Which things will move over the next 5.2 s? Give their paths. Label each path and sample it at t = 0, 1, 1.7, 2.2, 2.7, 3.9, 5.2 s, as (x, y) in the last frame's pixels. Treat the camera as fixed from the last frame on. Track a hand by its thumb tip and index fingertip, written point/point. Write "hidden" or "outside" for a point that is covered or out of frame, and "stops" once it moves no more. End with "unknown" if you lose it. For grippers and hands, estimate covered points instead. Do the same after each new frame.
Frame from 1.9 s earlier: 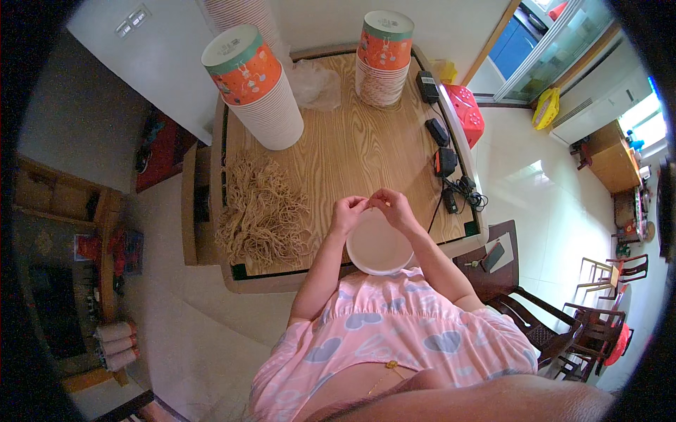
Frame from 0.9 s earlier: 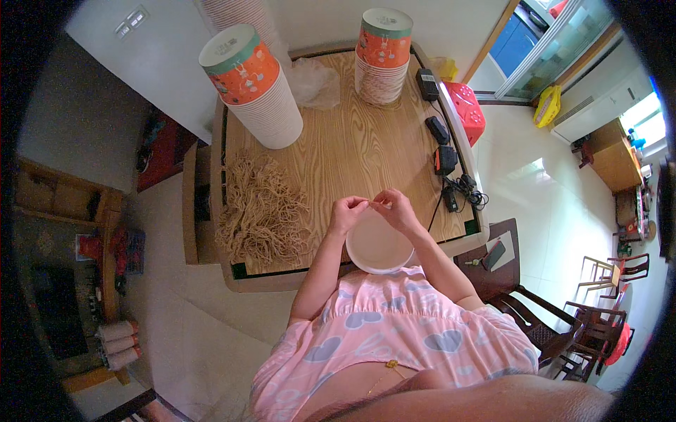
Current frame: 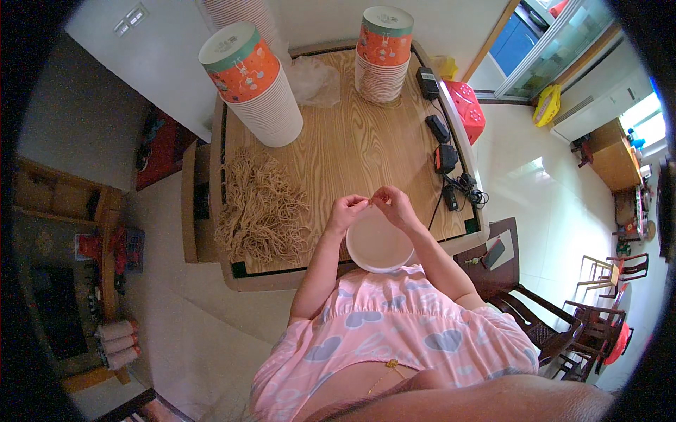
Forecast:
piece of brown twine: (371, 200) (373, 196) (366, 191) (370, 192) (371, 193) (369, 199) (368, 187)
left hand: (365, 202)/(367, 202) (368, 199)/(369, 193) (363, 193)/(364, 193) (364, 192)/(364, 193) (367, 195)/(367, 195) (366, 200)/(362, 198) (364, 182)/(362, 182)
right hand: (376, 201)/(376, 200) (375, 195)/(375, 196) (367, 200)/(369, 191) (371, 198)/(373, 194) (373, 197)/(376, 194) (375, 198)/(376, 196) (371, 186)/(374, 189)

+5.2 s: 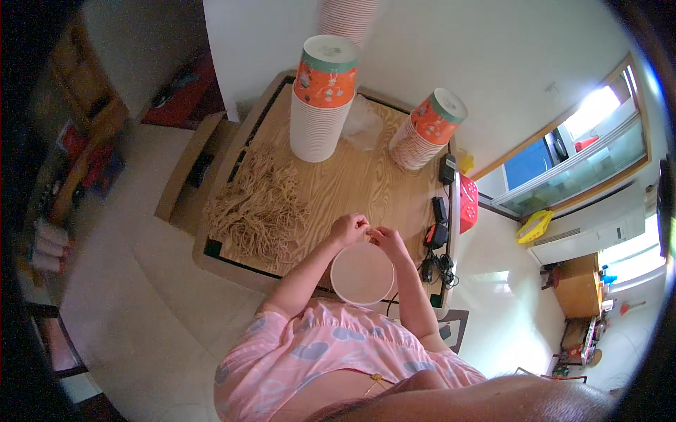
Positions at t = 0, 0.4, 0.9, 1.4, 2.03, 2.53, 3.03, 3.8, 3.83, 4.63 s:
piece of brown twine: (369, 231) (370, 233) (371, 237) (372, 243) (362, 262) (363, 259) (362, 259) hidden hidden (364, 255)
left hand: (368, 225)/(365, 225) (365, 227)/(363, 226) (363, 229)/(364, 225) (363, 237)/(364, 237) (354, 257)/(355, 251) (356, 253)/(356, 248) (354, 249)/(355, 247) (360, 246)/(359, 243) stops
right hand: (372, 232)/(372, 235) (375, 231)/(374, 235) (373, 239)/(372, 243) (379, 249)/(381, 244) (372, 265)/(373, 261) (371, 264)/(370, 257) stops

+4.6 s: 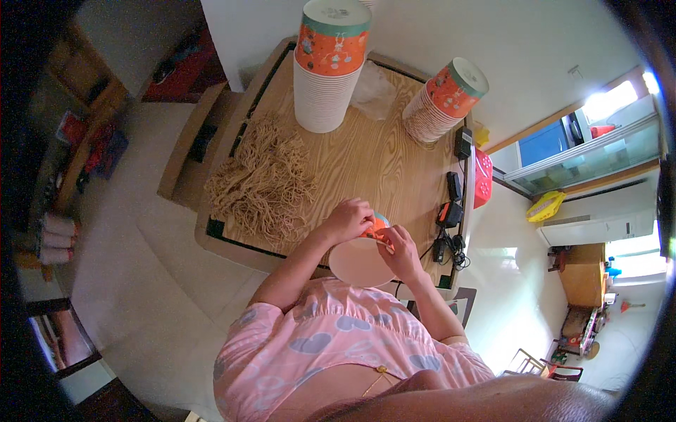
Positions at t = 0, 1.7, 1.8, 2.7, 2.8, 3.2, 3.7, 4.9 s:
orange and white paper bucket: (362, 255) (369, 226) (366, 229) (353, 240) stops
piece of brown twine: (373, 236) hidden hidden (371, 243) (373, 244) (341, 256) (377, 244) (379, 256)
left hand: (371, 225)/(369, 220) (343, 218)/(342, 216) (344, 217)/(342, 215) (367, 242)/(368, 240) (367, 246)/(367, 244) (342, 256)/(341, 248) (376, 252)/(373, 239) (376, 256)/(376, 254)
right hand: (383, 245)/(382, 235) (387, 247)/(387, 246) (383, 253)/(382, 252) (374, 246)/(372, 239) (382, 240)/(380, 235) (418, 224)/(416, 217) (385, 253)/(383, 246) (383, 261)/(384, 258)

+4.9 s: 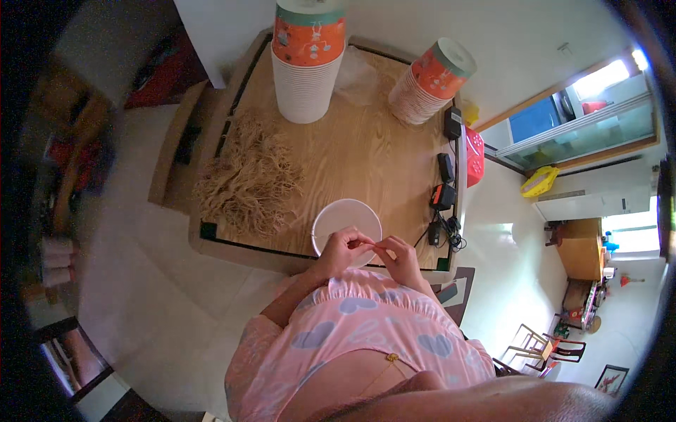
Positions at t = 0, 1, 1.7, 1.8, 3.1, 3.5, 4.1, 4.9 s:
orange and white paper bucket: (346, 228) (346, 228) (346, 228) (346, 228) (387, 152) (452, 26) (440, 19) (349, 218)
piece of brown twine: (374, 246) (369, 245) (324, 237) (319, 237) (334, 219) (360, 178) (352, 104) (366, 218)
left hand: (370, 247)/(370, 244) (365, 246)/(364, 243) (363, 245)/(363, 243) (364, 245)/(364, 243) (335, 217)/(328, 215) (344, 141)/(328, 140) (325, 112)/(316, 112) (364, 218)/(362, 217)
right hand: (378, 251)/(379, 248) (377, 249)/(377, 245) (398, 287)/(393, 259) (396, 283)/(396, 250) (422, 191)/(429, 174) (489, 92)/(511, 71) (484, 81)/(509, 61) (382, 224)/(382, 211)

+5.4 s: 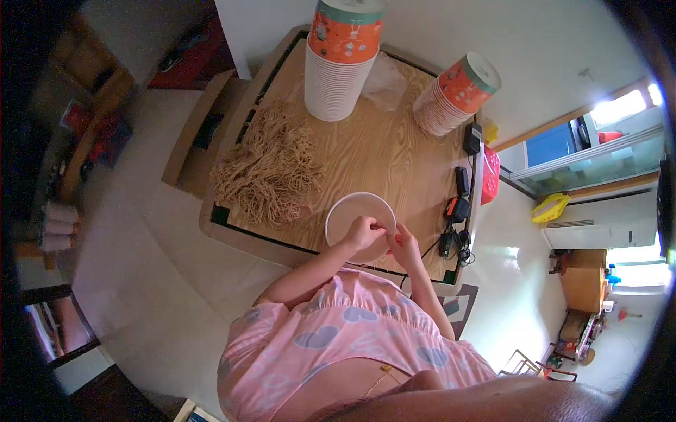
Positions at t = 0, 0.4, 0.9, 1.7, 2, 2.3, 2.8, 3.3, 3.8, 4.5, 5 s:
orange and white paper bucket: (360, 225) (361, 221) (361, 221) (361, 221) (361, 221) (361, 221) (361, 221) (359, 227) (343, 245) (320, 226) (308, 230)
piece of brown twine: (387, 232) (389, 230) (391, 230) (390, 229) (389, 227) (389, 228) (392, 229) (393, 215) (378, 215) (320, 266) (315, 277)
left hand: (384, 231)/(381, 229) (386, 229)/(383, 227) (387, 229)/(387, 229) (387, 228)/(384, 226) (386, 225)/(381, 224) (386, 227)/(382, 225) (388, 225)/(383, 225) (380, 203)/(382, 202) (366, 212)/(368, 212) (333, 186)/(339, 172) (278, 205)/(293, 188)
right hand: (389, 236)/(391, 224) (397, 235)/(394, 228) (393, 235)/(396, 230) (408, 228)/(405, 229) (405, 231)/(403, 230) (401, 231)/(400, 229) (397, 230)/(395, 228) (405, 213)/(404, 213) (392, 210)/(392, 209) (354, 166)/(349, 169) (347, 176)/(344, 176)

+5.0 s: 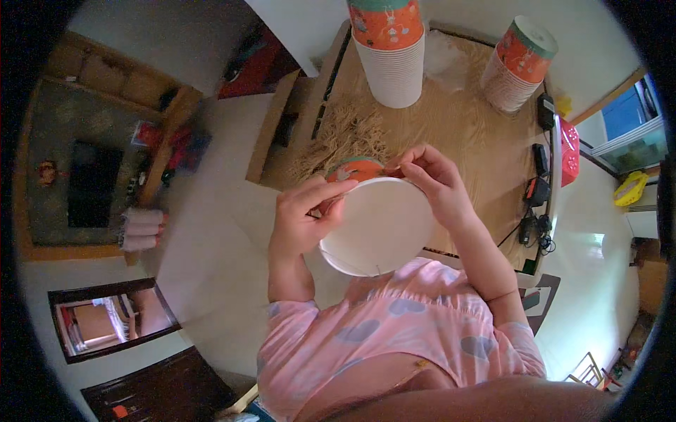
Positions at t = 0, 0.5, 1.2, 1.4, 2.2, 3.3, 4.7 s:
orange and white paper bucket: (374, 219) (423, 218) (454, 222) (446, 230) stops
piece of brown twine: (376, 266) (425, 263) (461, 185) (462, 187) (453, 193) (454, 188) (447, 189)
left hand: (340, 198)/(350, 181) (398, 185)/(404, 171) (448, 193)/(450, 184) (459, 194)/(456, 184) (452, 183)/(451, 183) (450, 186)/(450, 186) (444, 183)/(443, 185)
right hand: (407, 164)/(404, 165) (445, 166)/(442, 168) (470, 183)/(469, 184) (466, 186)/(466, 185) (450, 205)/(450, 199) (458, 191)/(459, 189) (449, 191)/(451, 189)

